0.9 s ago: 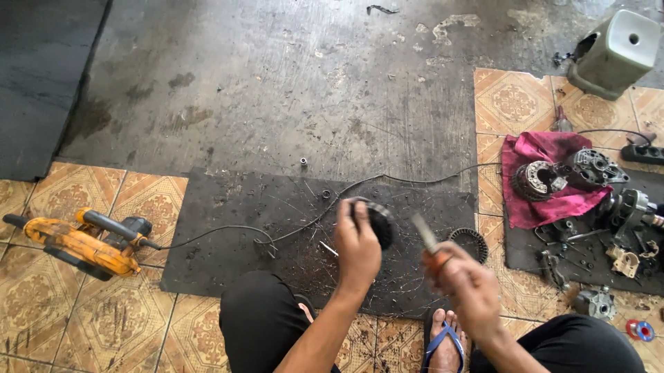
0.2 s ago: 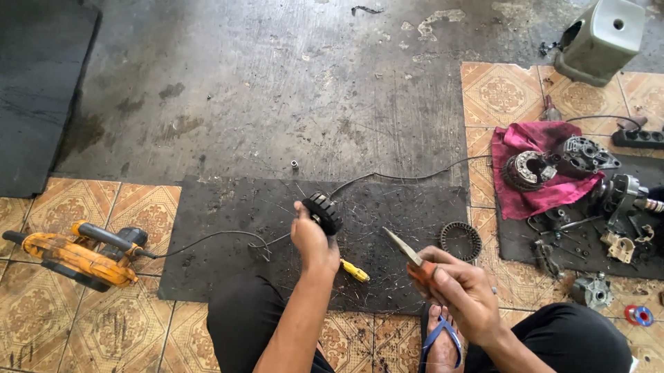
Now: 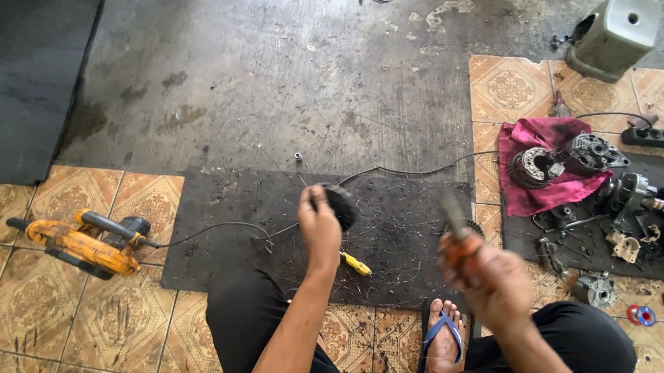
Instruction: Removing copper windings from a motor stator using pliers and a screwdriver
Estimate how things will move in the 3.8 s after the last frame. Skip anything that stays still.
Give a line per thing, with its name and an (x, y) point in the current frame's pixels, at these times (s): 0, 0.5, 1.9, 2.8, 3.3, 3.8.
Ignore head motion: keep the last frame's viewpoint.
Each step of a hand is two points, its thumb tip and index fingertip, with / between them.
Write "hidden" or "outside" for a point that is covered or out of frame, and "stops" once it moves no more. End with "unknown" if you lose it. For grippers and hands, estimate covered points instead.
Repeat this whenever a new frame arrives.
black motor stator: (337, 206) (346, 204) (353, 222) (335, 212) (323, 215) (321, 221)
orange-handled needle-nose pliers: (461, 239) (512, 211) (399, 249) (462, 212) (444, 227) (408, 242)
left hand: (318, 192)/(325, 187) (338, 190)/(351, 184) (330, 203)/(345, 197) (314, 197)/(334, 195) (304, 197)/(323, 196) (303, 202)/(322, 203)
right hand: (475, 256)/(460, 261) (537, 216)/(518, 217) (399, 266)/(396, 257) (476, 217)/(461, 224) (465, 224)/(469, 251) (417, 246)/(404, 262)

